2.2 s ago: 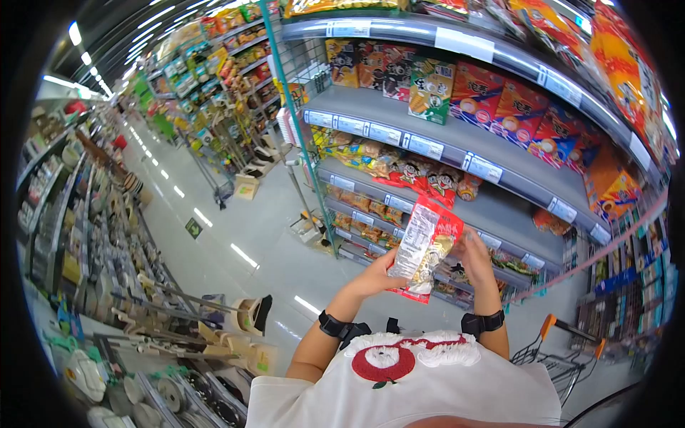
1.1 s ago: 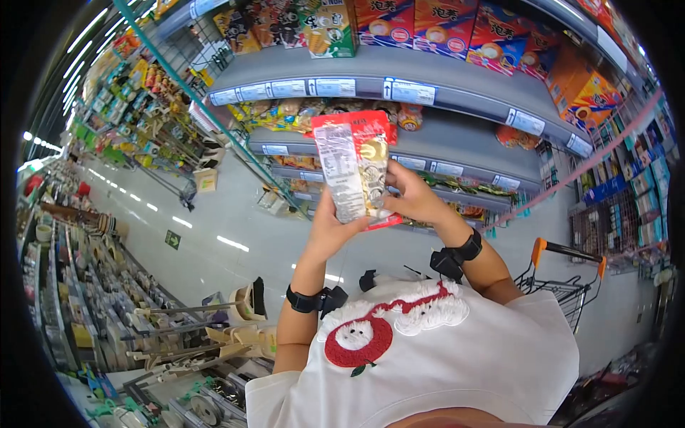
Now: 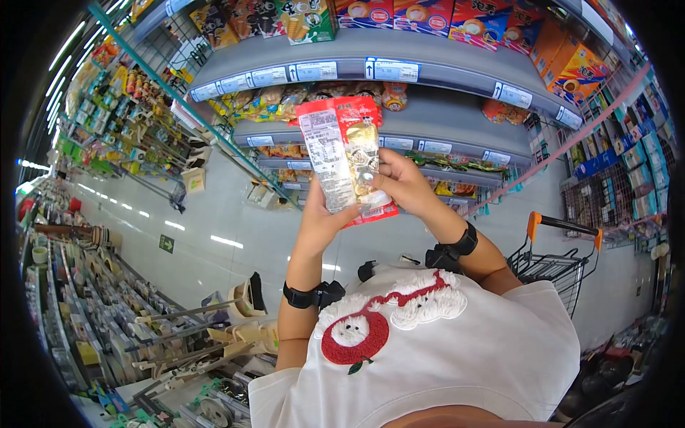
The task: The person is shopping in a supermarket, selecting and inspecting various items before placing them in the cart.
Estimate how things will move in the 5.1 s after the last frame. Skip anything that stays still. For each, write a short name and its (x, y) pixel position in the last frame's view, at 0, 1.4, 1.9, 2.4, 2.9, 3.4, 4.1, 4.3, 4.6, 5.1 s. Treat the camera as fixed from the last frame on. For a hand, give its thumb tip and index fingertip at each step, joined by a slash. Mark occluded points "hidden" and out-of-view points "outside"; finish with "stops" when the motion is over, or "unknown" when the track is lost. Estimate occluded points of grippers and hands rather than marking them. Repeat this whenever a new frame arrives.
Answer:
red and clear snack bag: (347, 163) (344, 165) (348, 167) (394, 212) (405, 176) (363, 134) (340, 119) (342, 120) (349, 119) (358, 116)
left hand: (359, 206)/(340, 165) (352, 200)/(337, 166) (355, 205)/(342, 172) (368, 230)/(396, 213) (393, 182)/(400, 187) (354, 145)/(351, 138) (313, 103)/(309, 101) (313, 103)/(309, 102) (311, 105)/(306, 98) (312, 100)/(305, 91)
right hand: (368, 177)/(358, 156) (366, 174)/(357, 158) (393, 148)/(367, 153) (406, 186)/(375, 194) (416, 162)/(409, 163) (370, 138)/(366, 119) (332, 93)/(333, 86) (328, 94)/(330, 84) (320, 96)/(324, 86) (332, 103)/(335, 92)

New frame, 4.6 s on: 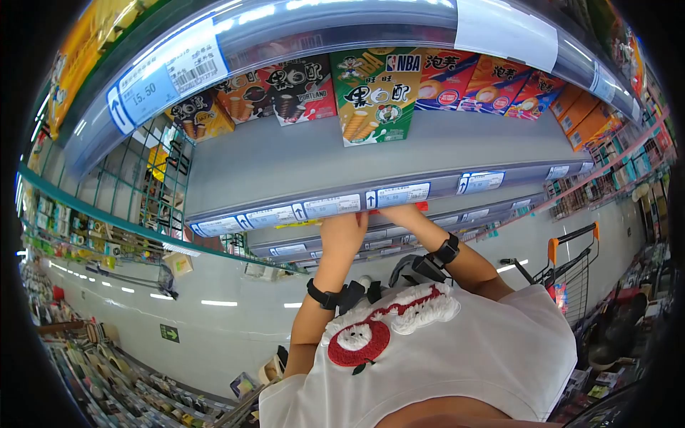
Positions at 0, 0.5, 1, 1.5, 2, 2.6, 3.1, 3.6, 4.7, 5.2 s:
red and clear snack bag: (394, 210) (405, 203) (417, 196) stops
red and clear snack bag: hidden hidden hidden (541, 371) (541, 371) (540, 373) (529, 367) (530, 366) (570, 287) (562, 279)
left hand: (365, 213)/(353, 203) (376, 214)/(361, 202) (440, 239)/(441, 234) (510, 296)/(507, 296) (546, 341)/(544, 342) (554, 341)/(549, 344) (546, 362)/(541, 365) (542, 360)/(541, 362) (582, 306)/(591, 290) (586, 299)/(583, 281)
right hand: (368, 197)/(368, 181) (395, 211)/(394, 195) (447, 231)/(447, 220) (537, 312)/(539, 308) (541, 374)/(542, 375) (551, 374)/(547, 374) (549, 377)/(545, 373) (551, 374)/(546, 371) (591, 323)/(584, 319) (595, 323)/(601, 313)

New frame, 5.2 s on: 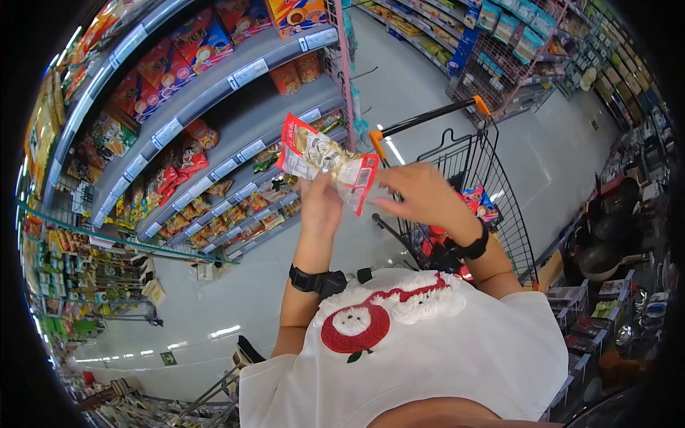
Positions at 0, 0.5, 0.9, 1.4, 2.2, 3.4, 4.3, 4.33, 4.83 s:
red and clear snack bag: (326, 164) (327, 155) (322, 155) (323, 155) (339, 189) (268, 275) (210, 191) (210, 190) (211, 182)
left hand: (323, 167)/(316, 148) (342, 168)/(310, 144) (338, 167)/(305, 143) (338, 167)/(307, 143) (355, 199)/(315, 178) (224, 284)/(237, 278) (173, 179)/(171, 173) (171, 177)/(170, 172) (172, 168)/(171, 167)
right hand: (380, 197)/(378, 178) (554, 376)/(607, 360) (544, 376)/(549, 346) (539, 364)/(568, 351) (370, 213)/(361, 198) (230, 259)/(230, 278) (177, 158)/(175, 164) (177, 158)/(175, 164) (178, 150)/(175, 160)

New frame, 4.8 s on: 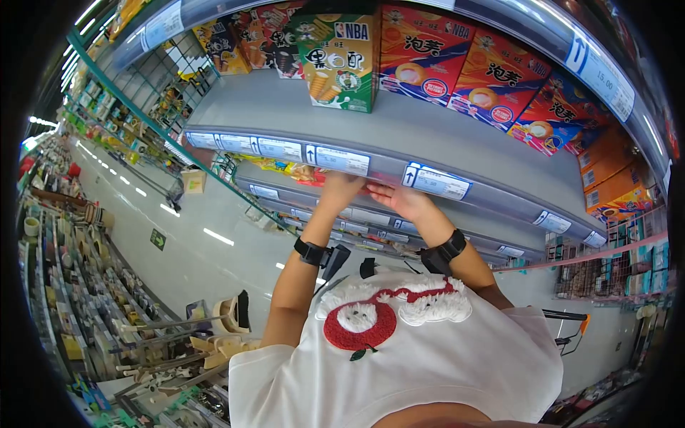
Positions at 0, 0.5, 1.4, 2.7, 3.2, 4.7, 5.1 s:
red and clear snack bag: (367, 194) (362, 184) (384, 185) stops
left hand: (363, 175)/(360, 169) (339, 192)/(332, 177) (332, 293)/(332, 295) outside outside (456, 424)/(449, 424) (462, 417)/(454, 420)
right hand: (393, 168)/(375, 172) (393, 192)/(398, 179) (393, 359)/(390, 363) outside outside outside outside

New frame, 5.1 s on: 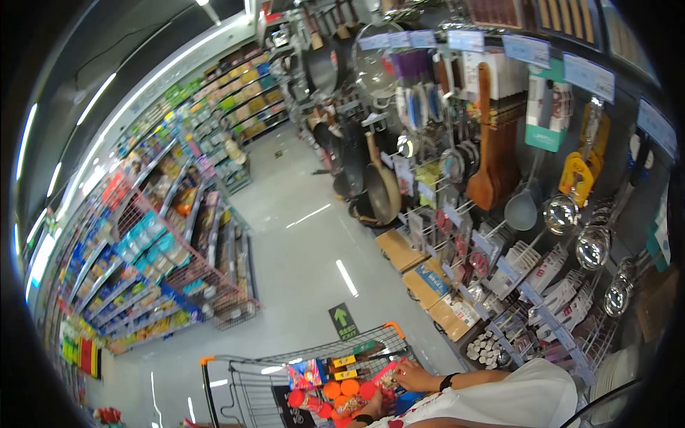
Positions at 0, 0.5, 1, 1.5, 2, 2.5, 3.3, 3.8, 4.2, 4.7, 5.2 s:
red and clear snack bag: (387, 379) (347, 401) outside hidden hidden hidden hidden hidden hidden hidden hidden
left hand: (383, 388)/(392, 393) (338, 406)/(343, 402) outside unknown
right hand: (400, 382)/(395, 378) (361, 397)/(361, 394) outside unknown

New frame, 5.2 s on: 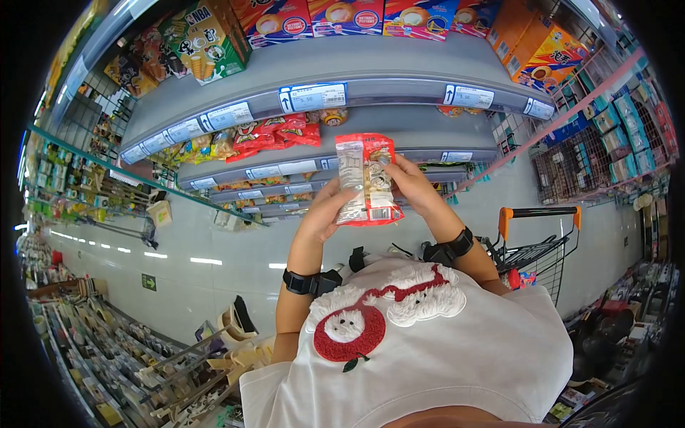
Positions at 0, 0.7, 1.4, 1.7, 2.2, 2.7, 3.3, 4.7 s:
red and clear snack bag: (366, 180) (347, 172) (352, 171) (350, 171) (350, 170) (371, 171) (388, 192) (274, 192)
left hand: (354, 190)/(357, 176) (346, 197)/(335, 164) (356, 201)/(343, 163) (356, 200)/(343, 163) (357, 199)/(344, 164) (365, 200)/(359, 165) (355, 202)/(381, 199) (270, 207)/(267, 189)
right hand: (383, 164)/(375, 159) (381, 210)/(372, 156) (384, 211)/(378, 157) (383, 211)/(378, 157) (383, 211)/(378, 157) (397, 176)/(378, 160) (416, 188)/(379, 169) (285, 213)/(284, 196)

